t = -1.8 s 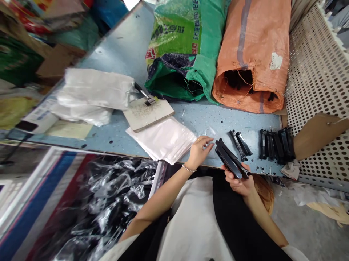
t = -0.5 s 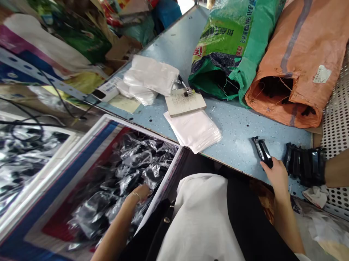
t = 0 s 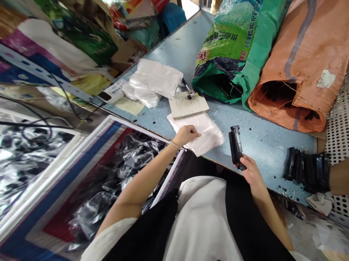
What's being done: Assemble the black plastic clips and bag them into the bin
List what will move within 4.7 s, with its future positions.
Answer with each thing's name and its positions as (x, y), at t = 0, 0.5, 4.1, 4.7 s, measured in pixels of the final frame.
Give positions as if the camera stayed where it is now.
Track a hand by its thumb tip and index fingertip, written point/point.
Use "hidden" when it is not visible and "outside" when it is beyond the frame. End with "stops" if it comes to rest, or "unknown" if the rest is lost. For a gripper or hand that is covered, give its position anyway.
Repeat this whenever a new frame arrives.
black plastic clip set: (236, 146) (217, 143) hidden hidden
black plastic clip set: hidden hidden (269, 110) (230, 126)
left hand: (199, 134)/(196, 135) (198, 133)/(193, 129) (270, 111)/(270, 100) (236, 120)/(229, 117)
right hand: (239, 158)/(236, 158) (224, 152)/(218, 155) (273, 114)/(278, 105) (246, 137)/(251, 121)

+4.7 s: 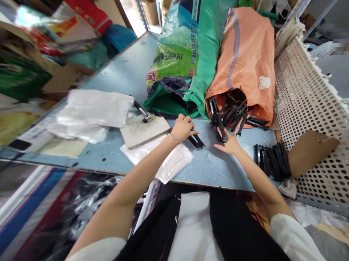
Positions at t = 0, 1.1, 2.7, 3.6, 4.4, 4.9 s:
black plastic clip set: (219, 127) (195, 158) (194, 163) (202, 159) (206, 167) (210, 173)
black plastic clip set: hidden (228, 137) (228, 137) (228, 137) (213, 157) (200, 151)
black plastic clip set: (195, 139) (196, 129) stops
left hand: (200, 132)/(193, 130) (199, 151)/(201, 139) (203, 160)/(196, 147) (207, 149)/(204, 147) (219, 159)/(215, 143) unknown
right hand: (215, 145)/(216, 129) (207, 159)/(200, 167) (201, 168)/(203, 183) (213, 159)/(217, 160) (221, 151)/(224, 148) (199, 172)/(205, 173)

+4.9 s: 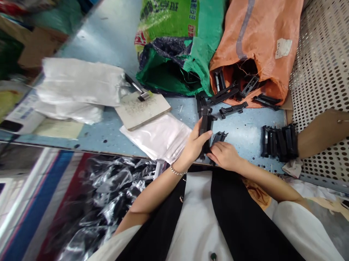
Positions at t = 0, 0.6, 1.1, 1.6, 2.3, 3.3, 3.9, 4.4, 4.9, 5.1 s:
black plastic clip set: (206, 133) (210, 147) hidden hidden (233, 142) stops
black plastic clip set: (233, 109) (225, 113) (214, 133) (202, 140) hidden hidden hidden hidden (223, 140) (223, 140)
black plastic clip set: (202, 103) (202, 103) (202, 103) (202, 103) (196, 130) (205, 146) (201, 146) (202, 144) (196, 136) (195, 140)
right hand: (205, 154)/(211, 156) (226, 109)/(224, 111) (223, 121)/(223, 126) (203, 160)/(205, 155) (207, 133)/(205, 134) (216, 125)/(215, 141) (215, 127)/(216, 138) (214, 133)/(214, 144) (207, 139)/(208, 151) (223, 106)/(219, 102)

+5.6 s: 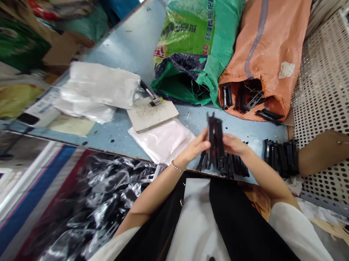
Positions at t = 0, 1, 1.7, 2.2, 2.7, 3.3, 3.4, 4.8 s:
black plastic clip set: (205, 148) (216, 148) (216, 148) (216, 148) (216, 148) (216, 148) (216, 148) (212, 152)
black plastic clip set: (215, 141) (201, 140) (197, 150) (198, 153) (184, 156) (171, 166) (166, 169) hidden
right hand: (221, 136)/(209, 141) (203, 159)/(207, 162) (213, 160)/(214, 149) (201, 166)/(202, 157) (198, 164)/(198, 162) (199, 165)/(185, 173) (195, 165)/(180, 174) (209, 168)/(210, 155)

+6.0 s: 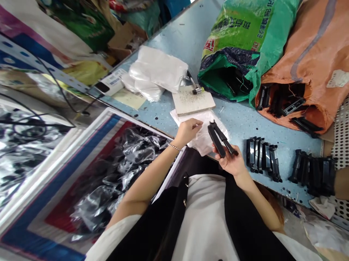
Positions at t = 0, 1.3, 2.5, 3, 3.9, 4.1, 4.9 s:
black plastic clip set: (265, 156) (265, 156) (265, 156) (265, 156) (265, 156) (263, 151) (242, 148)
black plastic clip set: (254, 154) (242, 143) (230, 152) (231, 152) (170, 185) hidden hidden
clear plastic bag: hidden hidden (211, 137) (211, 136) (173, 186) hidden hidden
right hand: (228, 144)/(215, 147) (241, 149)/(242, 142) (238, 159)/(226, 164) (238, 158)/(224, 162) (250, 164)/(244, 158) (255, 157)/(263, 151) (246, 164)/(243, 158)

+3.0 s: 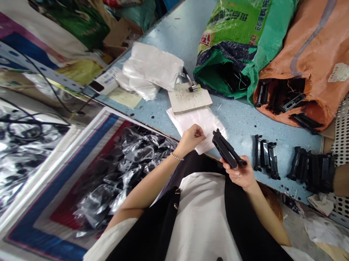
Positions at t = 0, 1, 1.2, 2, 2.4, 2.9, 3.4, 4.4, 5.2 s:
black plastic clip set: (272, 159) (272, 159) (272, 159) (272, 159) (272, 159) (272, 159) (267, 152) (252, 127) (277, 163)
black plastic clip set: (260, 153) (260, 153) (262, 148) (239, 146) (213, 143) (203, 170) (155, 175) hidden hidden
black plastic clip set: (227, 150) (165, 184) hidden hidden hidden hidden hidden hidden hidden
clear plastic bag: (208, 134) (170, 185) hidden hidden hidden hidden hidden hidden hidden
clear plastic bag: hidden hidden hidden (206, 131) (208, 135) (205, 164) (156, 172) hidden hidden
clear plastic bag: hidden hidden hidden hidden hidden hidden hidden (225, 125) (245, 140)
left hand: (204, 137)/(201, 134) (170, 183)/(176, 177) unknown
right hand: (235, 155)/(221, 159) (247, 162)/(241, 155) (253, 154)/(261, 148) (243, 162)/(240, 155) (221, 149)/(214, 153) (227, 169)/(221, 161) (263, 153)/(266, 144) (247, 139)/(241, 137) (265, 171)/(255, 168)

